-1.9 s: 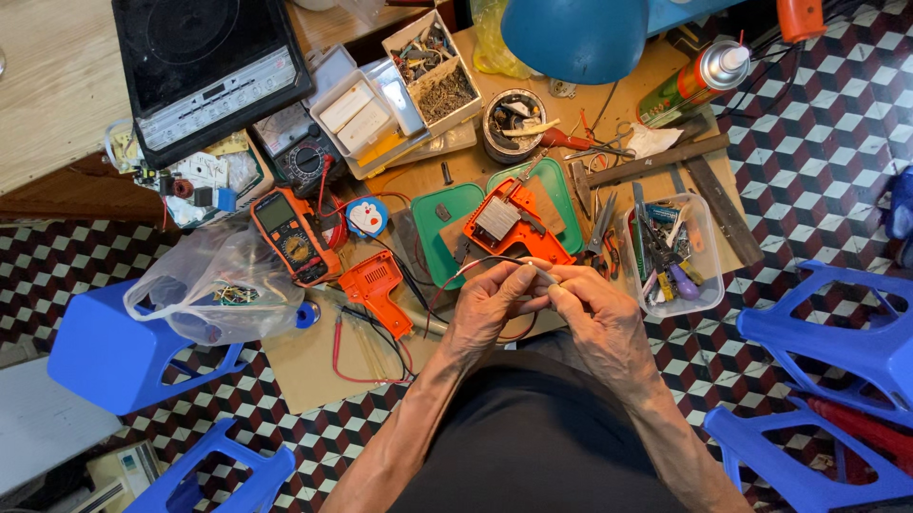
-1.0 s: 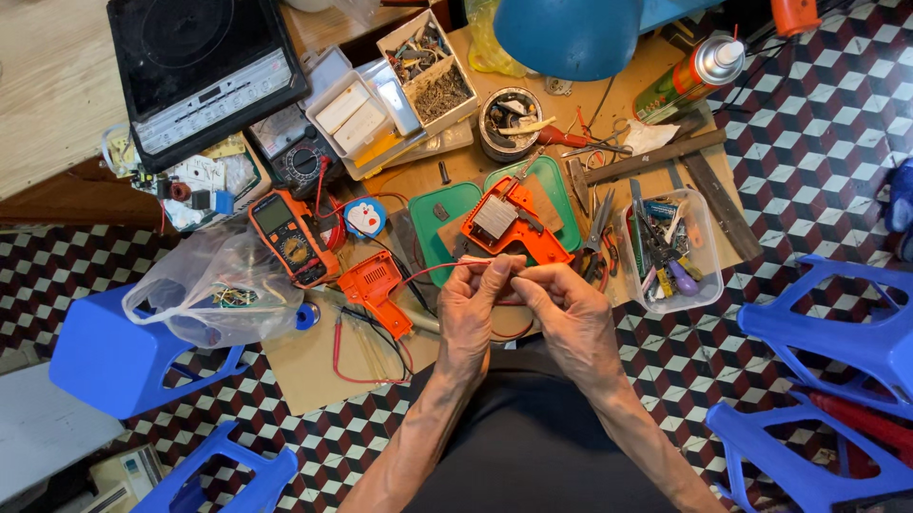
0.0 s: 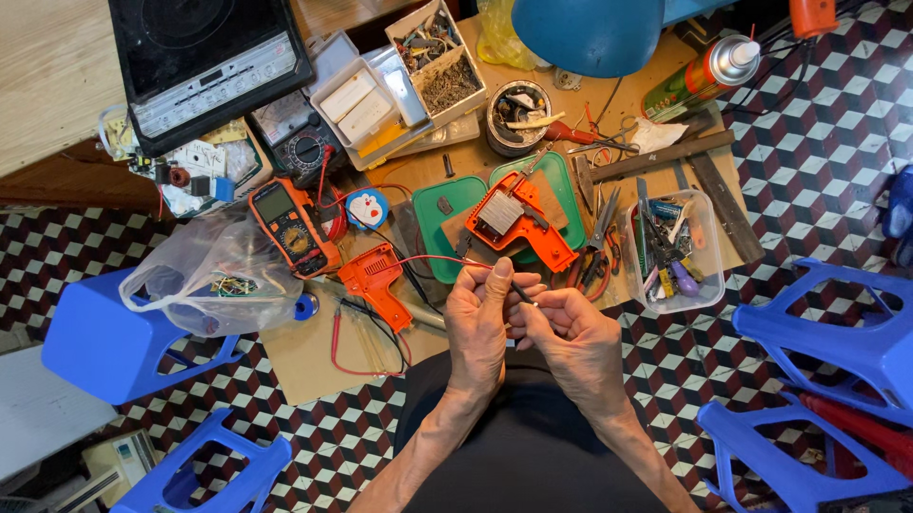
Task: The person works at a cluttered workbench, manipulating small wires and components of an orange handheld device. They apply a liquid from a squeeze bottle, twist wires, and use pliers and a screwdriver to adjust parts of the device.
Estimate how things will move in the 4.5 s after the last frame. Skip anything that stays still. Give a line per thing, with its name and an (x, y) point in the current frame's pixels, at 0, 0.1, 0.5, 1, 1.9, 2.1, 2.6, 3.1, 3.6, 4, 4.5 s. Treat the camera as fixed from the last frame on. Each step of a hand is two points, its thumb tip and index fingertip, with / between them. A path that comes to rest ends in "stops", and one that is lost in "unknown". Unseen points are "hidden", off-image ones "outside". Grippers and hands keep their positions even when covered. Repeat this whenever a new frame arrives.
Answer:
black power cord with red wire ends and grey sleeve: (516, 289) (517, 289) (521, 289) (530, 272) (536, 277) (524, 276) (516, 288) (518, 291) (520, 291) (506, 278) (536, 282)
left hand: (500, 267)/(502, 274) (502, 268)/(505, 274) (505, 266)/(508, 272) (501, 233)/(507, 243) (516, 248)/(524, 256) (513, 261)/(520, 265) (503, 272)/(520, 282) (499, 270)/(517, 279) (496, 268)/(518, 276) (479, 253)/(502, 261) (508, 258)/(521, 267)
right hand: (528, 313)/(527, 305) (529, 311)/(530, 304) (531, 312)/(530, 302) (551, 302)/(528, 305) (545, 293)/(538, 283) (526, 289)/(525, 276) (519, 305)/(516, 293) (523, 307)/(518, 295) (523, 305)/(523, 295) (522, 310)/(516, 288) (558, 300)/(544, 299)

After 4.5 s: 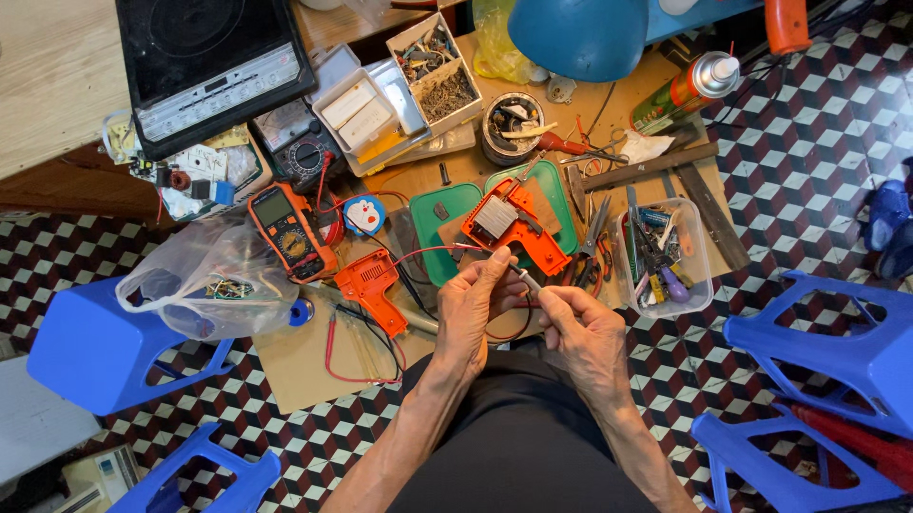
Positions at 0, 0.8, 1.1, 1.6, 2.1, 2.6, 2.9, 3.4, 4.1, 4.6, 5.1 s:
black power cord with red wire ends and grey sleeve: (526, 279) (554, 275) stops
left hand: (499, 255)/(512, 266) (544, 285)/(545, 269) (547, 275)/(545, 269) (545, 263)/(542, 270) (546, 263)/(541, 270) (540, 266)/(542, 270) (534, 281)/(537, 280) (538, 284)/(540, 281) (539, 277)/(541, 272) (540, 273)/(536, 281) (544, 268)/(547, 272)
right hand: (547, 297)/(535, 297) (567, 283)/(557, 282) (564, 282)/(556, 280) (578, 280)/(562, 273) (572, 284)/(560, 277) (562, 283)/(556, 283) (560, 285)/(555, 286) (565, 286)/(555, 287) (562, 284)/(556, 286) (562, 281)/(556, 281) (560, 279)/(554, 278)

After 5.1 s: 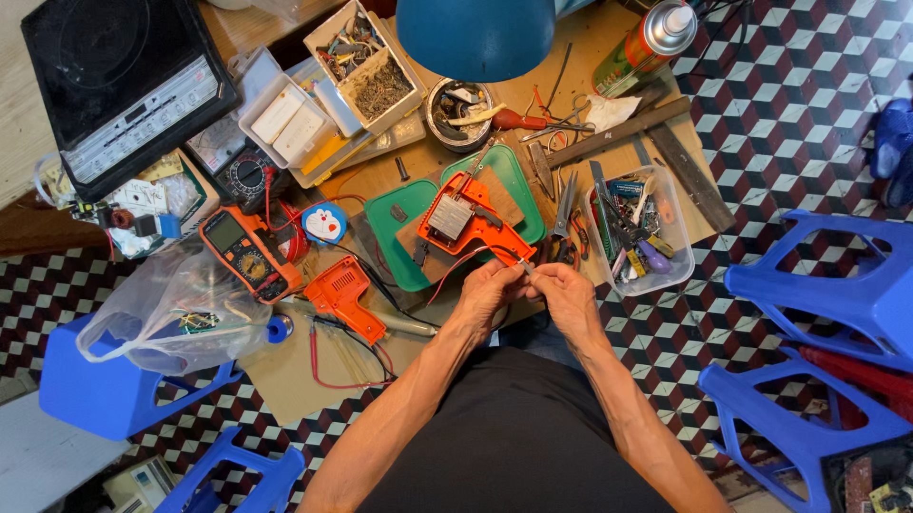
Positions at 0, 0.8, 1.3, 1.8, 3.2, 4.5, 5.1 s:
black power cord with red wire ends and grey sleeve: (526, 268) (529, 267) (548, 267) (529, 271) (530, 267) (523, 271) (532, 281)
left hand: (518, 265)/(522, 268) (515, 260)/(525, 268) (519, 260)/(524, 265) (512, 261)/(521, 264) (518, 253)/(523, 269) (504, 257)/(511, 261) (518, 288)/(526, 271)
right hand: (535, 275)/(530, 273) (538, 275)/(531, 274) (558, 281)/(549, 275) (540, 279)/(532, 279) (538, 274)/(531, 277) (529, 284)/(520, 290) (546, 297)/(538, 312)

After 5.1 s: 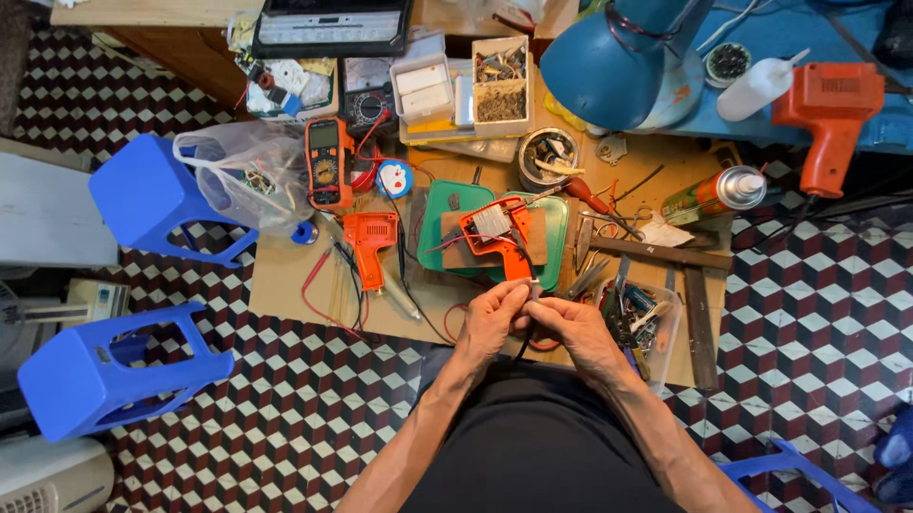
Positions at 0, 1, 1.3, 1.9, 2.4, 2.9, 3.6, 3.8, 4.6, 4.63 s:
black power cord with red wire ends and grey sleeve: (534, 291) (597, 191) (602, 189) (606, 195) (590, 196) (580, 205) (576, 207) (560, 212) stops
left hand: (519, 288)/(534, 284) (582, 201)/(598, 227) (580, 196)/(589, 227) (593, 222)/(596, 220) (562, 212)/(585, 220) (565, 219)/(574, 220) (559, 226)/(563, 222) (544, 233)/(552, 240) (546, 260)/(531, 286) (546, 261)/(532, 285)
right hand: (535, 305)/(521, 316) (600, 192)/(589, 205) (604, 181)/(590, 197) (609, 187)/(595, 201) (607, 172)/(582, 183) (598, 179)/(577, 185) (596, 182)/(573, 185) (597, 186)/(566, 193) (562, 224)/(539, 235) (562, 225)/(539, 236)

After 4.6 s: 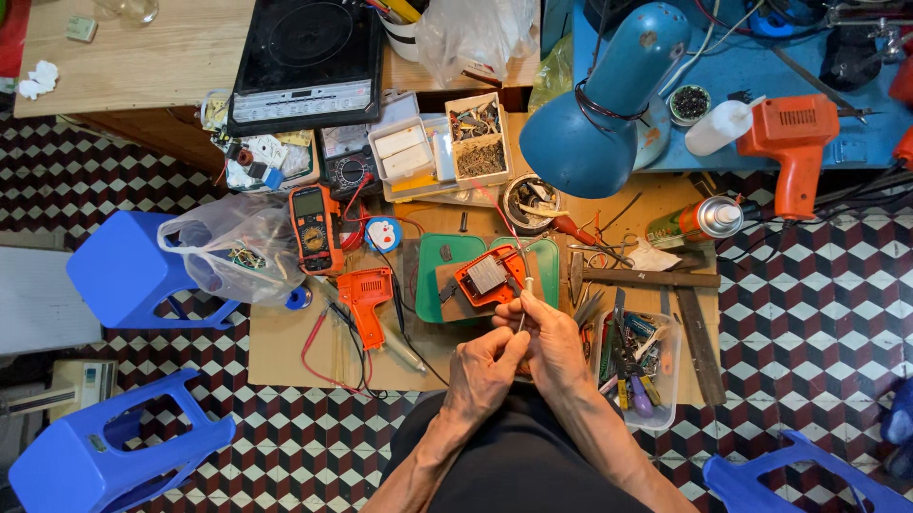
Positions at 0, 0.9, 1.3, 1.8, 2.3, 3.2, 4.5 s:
black power cord with red wire ends and grey sleeve: (528, 289) (528, 283) (503, 282) (526, 346) (524, 358) (521, 358) (514, 349)
open orange soldering gun body with transformer: (495, 276) (495, 276) (495, 276) (495, 276) (495, 276) (495, 276) (488, 293)
left hand: (522, 334)/(512, 357) (527, 343)/(510, 362) (468, 283)/(484, 279) (475, 323)/(486, 321) (503, 352)/(511, 343) (515, 344)/(513, 345) (519, 344)/(519, 342)
right hand: (531, 295)/(512, 306) (538, 293)/(520, 308) (506, 298)/(491, 316) (526, 357)/(513, 365) (526, 368)/(515, 371) (525, 367)/(511, 372) (514, 316)/(517, 312)

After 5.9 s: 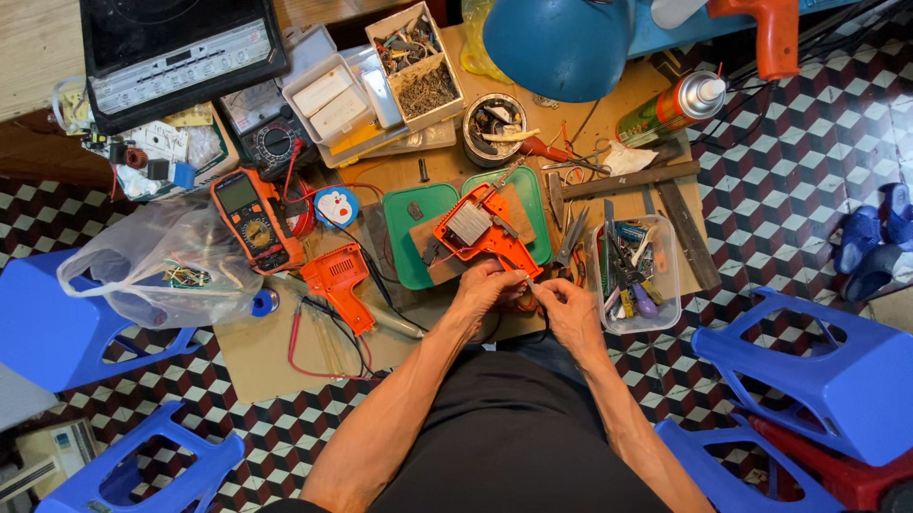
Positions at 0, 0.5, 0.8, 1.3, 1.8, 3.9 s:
open orange soldering gun body with transformer: (484, 231) (485, 230) (485, 233) (487, 234) (485, 236) (507, 222)
left hand: (521, 273)/(521, 273) (516, 269)/(521, 275) (511, 264)/(519, 275) (517, 269)/(522, 277) (521, 279)/(524, 278) (427, 225)/(448, 242)
right hand: (537, 286)/(537, 292) (539, 287)/(538, 297) (538, 289)/(537, 297) (541, 291)/(539, 297) (540, 294)/(536, 296) (527, 243)/(526, 231)

